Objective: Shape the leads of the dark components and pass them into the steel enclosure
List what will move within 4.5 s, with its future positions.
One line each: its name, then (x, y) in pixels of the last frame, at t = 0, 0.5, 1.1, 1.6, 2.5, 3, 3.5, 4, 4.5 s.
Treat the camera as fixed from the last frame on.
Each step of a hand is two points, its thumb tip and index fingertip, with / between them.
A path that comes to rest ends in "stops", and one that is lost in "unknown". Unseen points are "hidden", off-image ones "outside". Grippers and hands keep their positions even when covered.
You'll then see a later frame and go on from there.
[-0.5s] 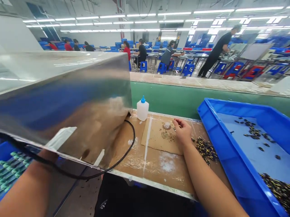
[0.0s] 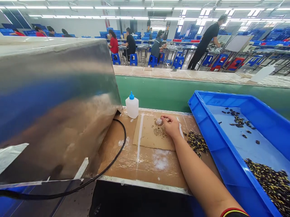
small black and gold component: (161, 118) (160, 118) (160, 118) (161, 117) (160, 118) (160, 118) (162, 117) (172, 112) (168, 114)
small dark brown plastic piece: hidden hidden (148, 136) (146, 122) (147, 122) (147, 123) (147, 123) (150, 123) (151, 123)
right hand: (162, 117)/(161, 116) (161, 118)/(160, 117) (161, 118)/(160, 117) (162, 118)/(161, 116) (162, 118)/(160, 116) (162, 118)/(161, 116) (163, 117)/(162, 116) (171, 113)/(171, 112) (169, 113)/(169, 113)

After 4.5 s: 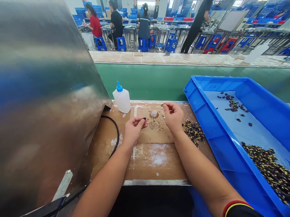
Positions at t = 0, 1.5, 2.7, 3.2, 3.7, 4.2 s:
small black and gold component: (162, 105) (144, 119) (145, 119) (146, 117) (145, 118) (145, 120)
left hand: (146, 119)/(143, 119) (140, 117)/(138, 117) (141, 118)/(140, 118) (142, 119)/(143, 118) stops
right hand: (164, 105)/(163, 105) (147, 123)/(145, 120) (148, 121)/(145, 119) (149, 120)/(147, 118) (150, 121)/(146, 121) (148, 123)/(146, 120)

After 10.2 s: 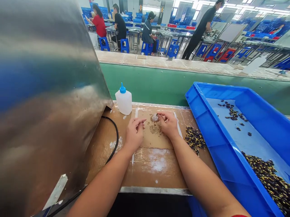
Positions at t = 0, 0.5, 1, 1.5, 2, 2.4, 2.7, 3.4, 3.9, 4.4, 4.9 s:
small black and gold component: (157, 115) (157, 115) (158, 114) (162, 113) (158, 119) (154, 124) (152, 124) (152, 126) (153, 125) stops
small dark brown plastic piece: hidden (144, 122) (146, 123) (144, 123) (146, 122) (145, 122) (147, 121) (148, 123) (150, 123) (151, 124) (153, 123)
left hand: (143, 122)/(146, 120) (144, 123)/(147, 119) (147, 124)/(147, 120) (147, 123)/(145, 119) (148, 123)/(144, 120) (147, 121)/(144, 121) (148, 123)/(144, 121) (149, 124)/(146, 122) (149, 124)/(147, 123) (151, 125)/(148, 124) (153, 127)/(152, 124)
right hand: (159, 115)/(157, 114) (159, 115)/(156, 114) (161, 114)/(160, 113) (166, 114)/(164, 113) (159, 120)/(159, 117) (156, 124)/(155, 123) (154, 126)/(153, 122) (154, 129)/(154, 127) (155, 128)/(154, 127) (155, 129)/(154, 126) (157, 127)/(155, 125)

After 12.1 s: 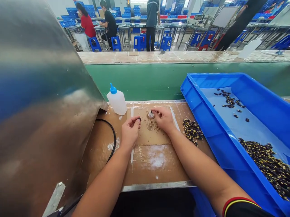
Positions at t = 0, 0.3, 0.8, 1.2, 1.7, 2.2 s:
small black and gold component: (151, 112) (151, 112) (153, 114) (148, 120) (149, 119) (151, 118)
left hand: (141, 119)/(140, 116) (140, 119)/(139, 116) (144, 119)/(142, 118) (145, 121)/(143, 118) (145, 121)/(142, 118) (146, 123)/(143, 120)
right hand: (153, 112)/(150, 110) (154, 112)/(150, 111) (154, 114)/(155, 114) (150, 119)/(149, 118) (151, 119)/(150, 118) (154, 118)/(152, 116)

